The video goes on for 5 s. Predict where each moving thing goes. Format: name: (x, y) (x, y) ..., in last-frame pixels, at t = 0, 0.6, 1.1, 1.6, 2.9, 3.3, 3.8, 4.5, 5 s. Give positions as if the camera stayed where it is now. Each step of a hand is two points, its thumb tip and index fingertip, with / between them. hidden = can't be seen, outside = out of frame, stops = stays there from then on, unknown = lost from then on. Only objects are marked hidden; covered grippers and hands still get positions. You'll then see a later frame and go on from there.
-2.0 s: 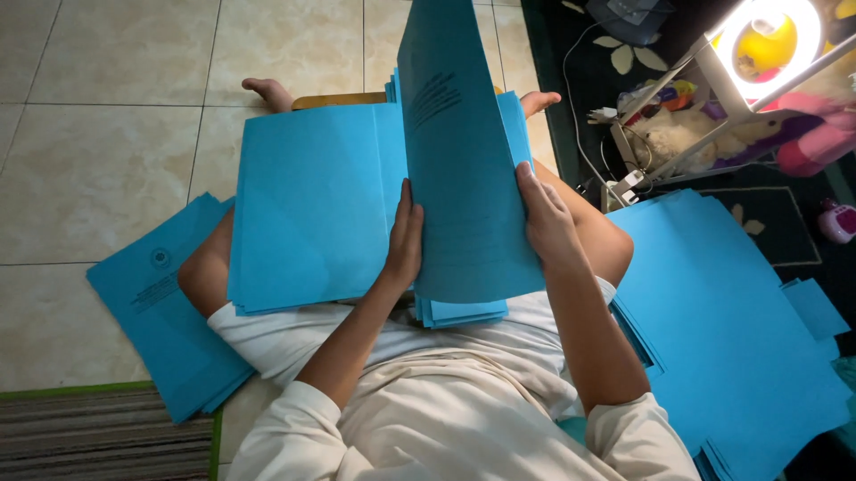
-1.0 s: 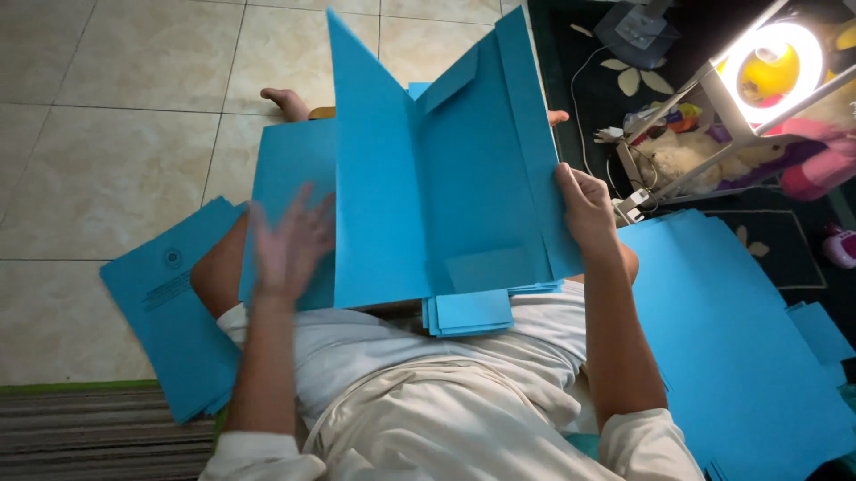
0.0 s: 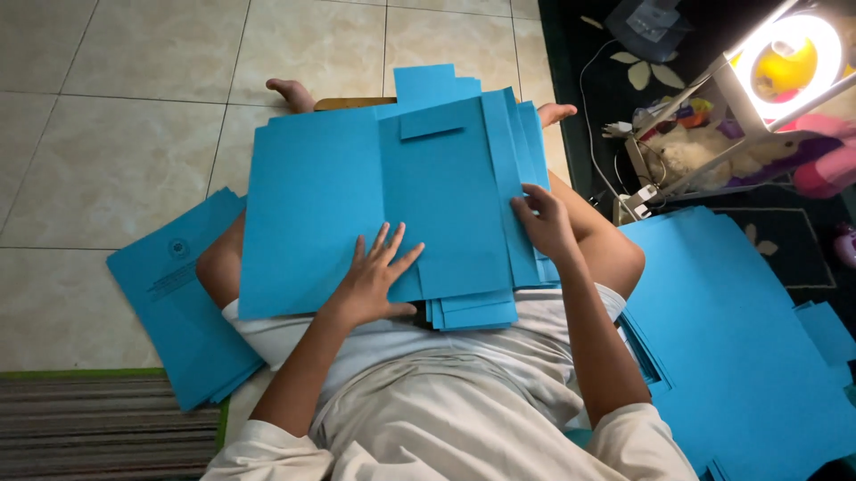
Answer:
left hand: (415, 312)/(424, 244) (418, 315)/(426, 258) (434, 275)/(414, 233) (432, 174)/(400, 138) (427, 259)/(407, 218) stops
right hand: (515, 202)/(521, 188) (522, 220)/(531, 208) (479, 230)/(496, 201) (477, 230)/(497, 198) (544, 237)/(545, 211) (529, 204)/(527, 173) (519, 151)/(515, 125) (523, 258)/(528, 228) (494, 143)/(510, 119)

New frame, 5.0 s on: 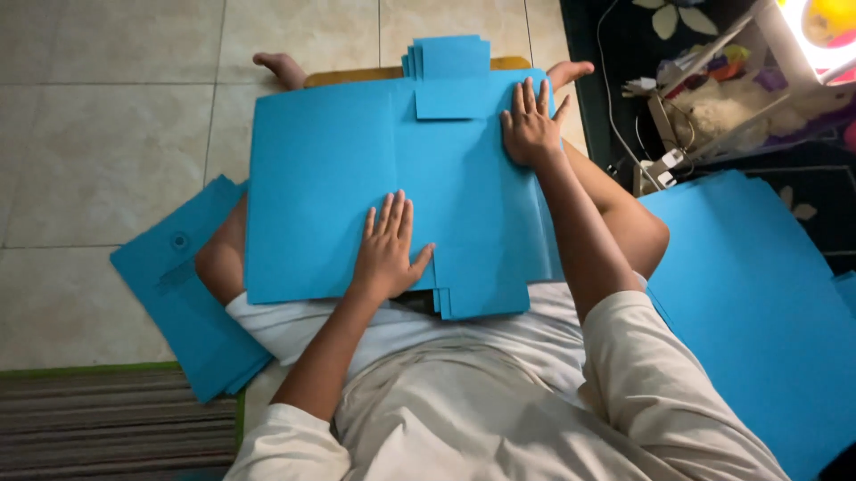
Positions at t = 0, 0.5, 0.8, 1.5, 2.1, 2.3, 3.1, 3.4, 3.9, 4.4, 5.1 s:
left hand: (433, 247)/(410, 200) (432, 247)/(408, 202) (432, 256)/(409, 202) (519, 305)/(498, 236) (463, 248)/(428, 204) (528, 312)/(521, 252) (440, 241)/(419, 194) (440, 241)/(419, 196) (436, 235)/(414, 188) (439, 232)/(416, 185) (482, 154)/(478, 107)
right hand: (501, 112)/(518, 84) (506, 203)/(518, 167) (496, 234)/(521, 185) (494, 231)/(521, 183) (498, 224)/(521, 181) (498, 222)/(521, 180) (447, 161)/(470, 130) (428, 117)/(460, 96) (409, 75)/(426, 48) (423, 93)/(439, 56) (489, 159)/(492, 124)

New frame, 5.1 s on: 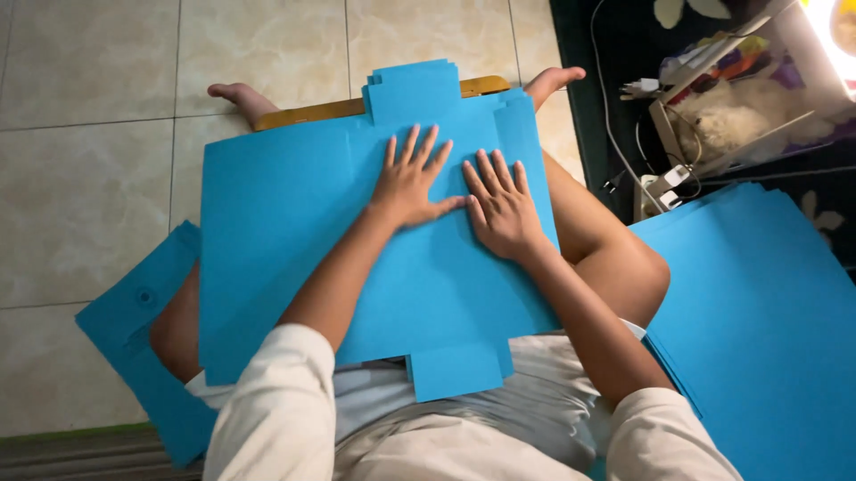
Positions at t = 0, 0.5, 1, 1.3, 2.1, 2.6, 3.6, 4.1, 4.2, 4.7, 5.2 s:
blue paper folder: (147, 350) (147, 350) (147, 350) (147, 350) (147, 350) (147, 350) (158, 339) (123, 340) (39, 335) (169, 190) (397, 230)
left hand: (456, 196)/(448, 145) (443, 147)/(421, 103) (415, 253)/(394, 202) (407, 358)/(392, 275) (406, 364)/(408, 288) (396, 345)/(384, 280) (188, 367)/(130, 401) (83, 367)/(58, 387) (6, 373)/outside (122, 260)/(25, 260) (410, 306)/(376, 248)
right hand: (461, 207)/(463, 166) (452, 205)/(466, 162) (456, 197)/(483, 153) (460, 190)/(489, 151) (482, 172)/(525, 139) (485, 171)/(527, 144) (494, 178)/(498, 162) (503, 178)/(499, 160) (510, 183)/(500, 154) (510, 182)/(498, 153) (511, 181)/(507, 143)

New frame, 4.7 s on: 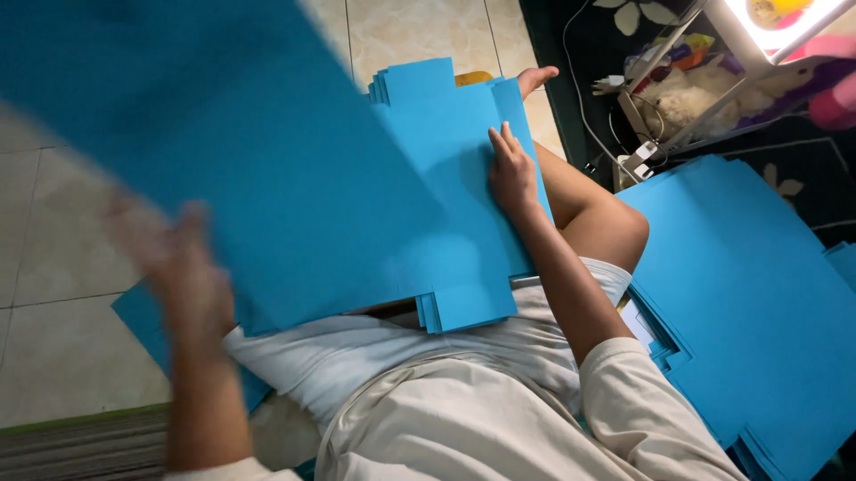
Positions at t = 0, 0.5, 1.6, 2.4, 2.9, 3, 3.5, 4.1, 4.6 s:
blue paper folder: (221, 154) (407, 193) (405, 192) (369, 206) (375, 202) (374, 205) (374, 201) (375, 216) (373, 210)
left hand: (188, 201)/(115, 196) (422, 255)/(391, 202) (403, 259)/(409, 244) (207, 289)/(164, 270) (412, 246)/(384, 216) (407, 230)/(379, 199) (393, 142)/(361, 116) (400, 228)/(367, 192) (400, 229)/(368, 192)
right hand: (502, 158)/(490, 130) (503, 156)/(497, 122) (468, 162)/(482, 126) (480, 177)/(463, 157) (463, 178)/(468, 162) (463, 178)/(468, 162) (470, 174)/(467, 160) (492, 165)/(482, 150) (506, 180)/(501, 160)

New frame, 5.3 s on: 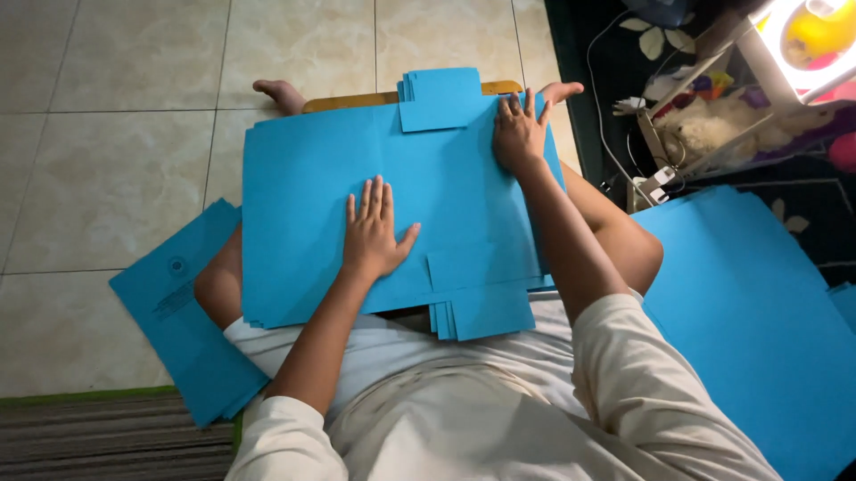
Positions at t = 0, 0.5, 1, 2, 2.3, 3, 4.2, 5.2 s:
left hand: (418, 230)/(388, 189) (418, 229)/(388, 187) (419, 228)/(389, 187) (419, 228)/(388, 187) (420, 215)/(392, 177) (421, 142)/(391, 112) (478, 294)/(453, 231) (463, 270)/(438, 219)
right hand: (497, 119)/(500, 100) (518, 228)/(519, 204) (518, 214)/(517, 190) (507, 221)/(509, 191) (508, 228)/(511, 197) (510, 230)/(513, 199) (513, 230)/(514, 198) (496, 236)/(511, 199)

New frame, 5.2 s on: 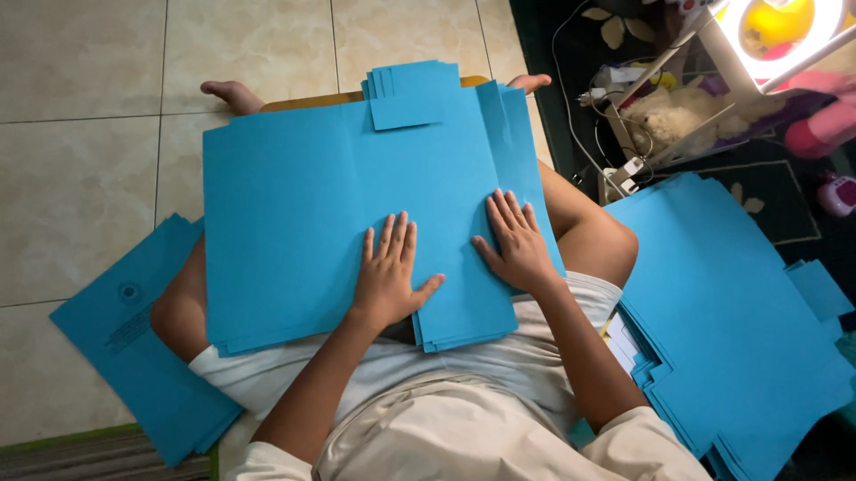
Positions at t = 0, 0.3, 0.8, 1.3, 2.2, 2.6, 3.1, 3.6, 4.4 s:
left hand: (442, 279)/(413, 227) (438, 276)/(415, 227) (436, 272)/(415, 227) (435, 273)/(415, 228) (435, 270)/(412, 225) (437, 234)/(419, 192) (445, 159)/(427, 122) (449, 126)/(429, 92) (416, 197)/(385, 152)
right hand: (474, 241)/(487, 202) (439, 268)/(446, 230) (458, 214)/(478, 176) (459, 161)/(482, 127) (435, 180)/(461, 139) (435, 220)/(452, 174) stops

